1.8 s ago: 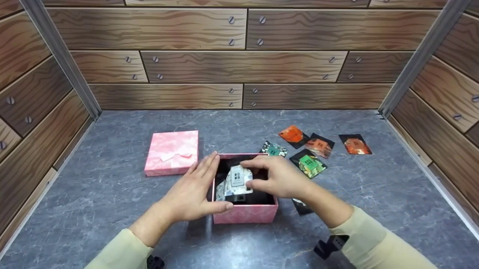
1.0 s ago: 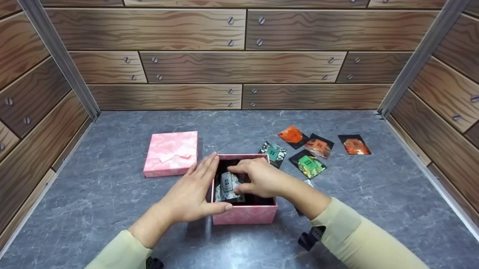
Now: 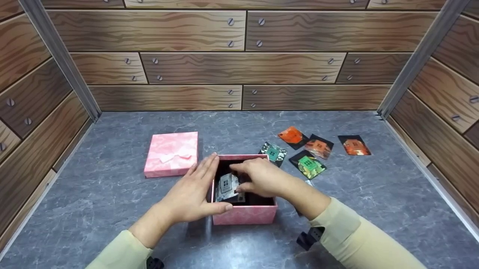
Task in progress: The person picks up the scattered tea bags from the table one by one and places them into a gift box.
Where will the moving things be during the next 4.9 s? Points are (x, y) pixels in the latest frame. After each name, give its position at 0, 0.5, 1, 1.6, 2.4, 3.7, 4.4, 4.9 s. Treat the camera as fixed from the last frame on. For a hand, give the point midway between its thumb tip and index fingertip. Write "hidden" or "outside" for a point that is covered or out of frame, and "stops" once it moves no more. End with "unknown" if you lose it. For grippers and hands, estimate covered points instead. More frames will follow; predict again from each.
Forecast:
white and black tea bag: (304, 200) (304, 200) (304, 200) (304, 200) (304, 200) (304, 193) (306, 193) (312, 184)
right hand: (240, 179) (253, 164) (292, 152) (313, 180) (311, 190) (309, 191) (310, 186) (315, 176)

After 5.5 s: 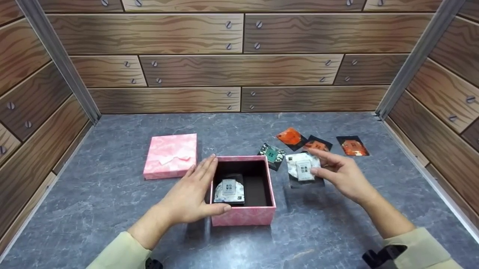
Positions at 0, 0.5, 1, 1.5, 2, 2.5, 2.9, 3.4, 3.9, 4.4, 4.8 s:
white and black tea bag: (305, 170) (291, 162) (269, 160) (254, 164) (240, 171) (231, 177) (229, 179) (228, 182) (228, 183) stops
right hand: (314, 163) (301, 159) (281, 159) (268, 163) (254, 170) (243, 176) (240, 179) (240, 184) (241, 186) (242, 183) (245, 176)

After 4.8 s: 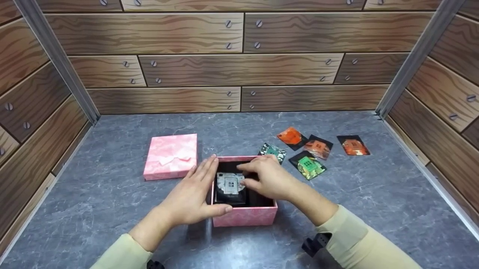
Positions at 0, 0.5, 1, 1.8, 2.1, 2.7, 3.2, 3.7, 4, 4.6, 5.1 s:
red-orange and black tea bag: (353, 145) (353, 145) (353, 145) (353, 145) (353, 145) (351, 145) (353, 154) (357, 161) (360, 165) (370, 171) (374, 156)
right hand: (246, 177) (282, 147) (338, 133) (364, 139) (363, 141) (355, 149) (353, 158) (355, 164) (357, 166) (368, 167) (375, 152)

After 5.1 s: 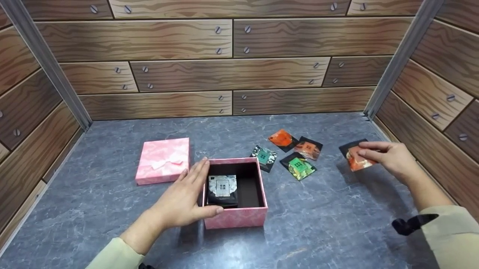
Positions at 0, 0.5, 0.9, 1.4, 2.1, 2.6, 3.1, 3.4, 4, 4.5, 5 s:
red-orange and black tea bag: (358, 155) (330, 147) (297, 149) (258, 158) (229, 177) (222, 184) (221, 186) (221, 187) stops
right hand: (362, 151) (334, 143) (304, 147) (272, 159) (240, 177) (232, 182) (233, 187) (234, 189) (233, 191) (234, 188) (237, 186)

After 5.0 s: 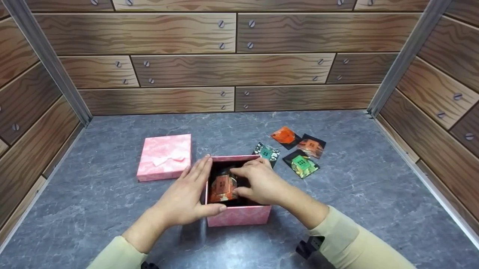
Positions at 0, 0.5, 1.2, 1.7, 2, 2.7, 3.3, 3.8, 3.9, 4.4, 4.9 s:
right hand: (240, 183) (253, 165) (324, 133) (327, 141) (323, 145) (320, 146) (320, 147) (321, 148) stops

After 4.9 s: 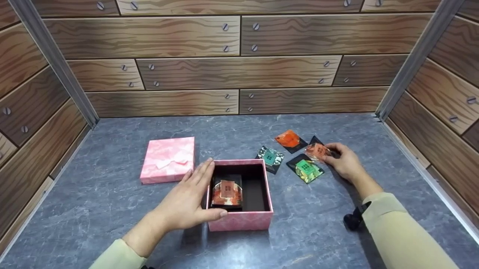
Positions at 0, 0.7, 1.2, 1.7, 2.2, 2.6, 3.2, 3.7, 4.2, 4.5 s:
salmon-brown and black tea bag: (317, 149) (325, 147) (334, 147) (323, 135) (288, 142) (259, 162) (236, 184) (235, 187) (230, 188) (226, 190)
right hand: (328, 155) (336, 151) (347, 148) (336, 138) (304, 146) (275, 163) (250, 181) (245, 183) (242, 185) (240, 189)

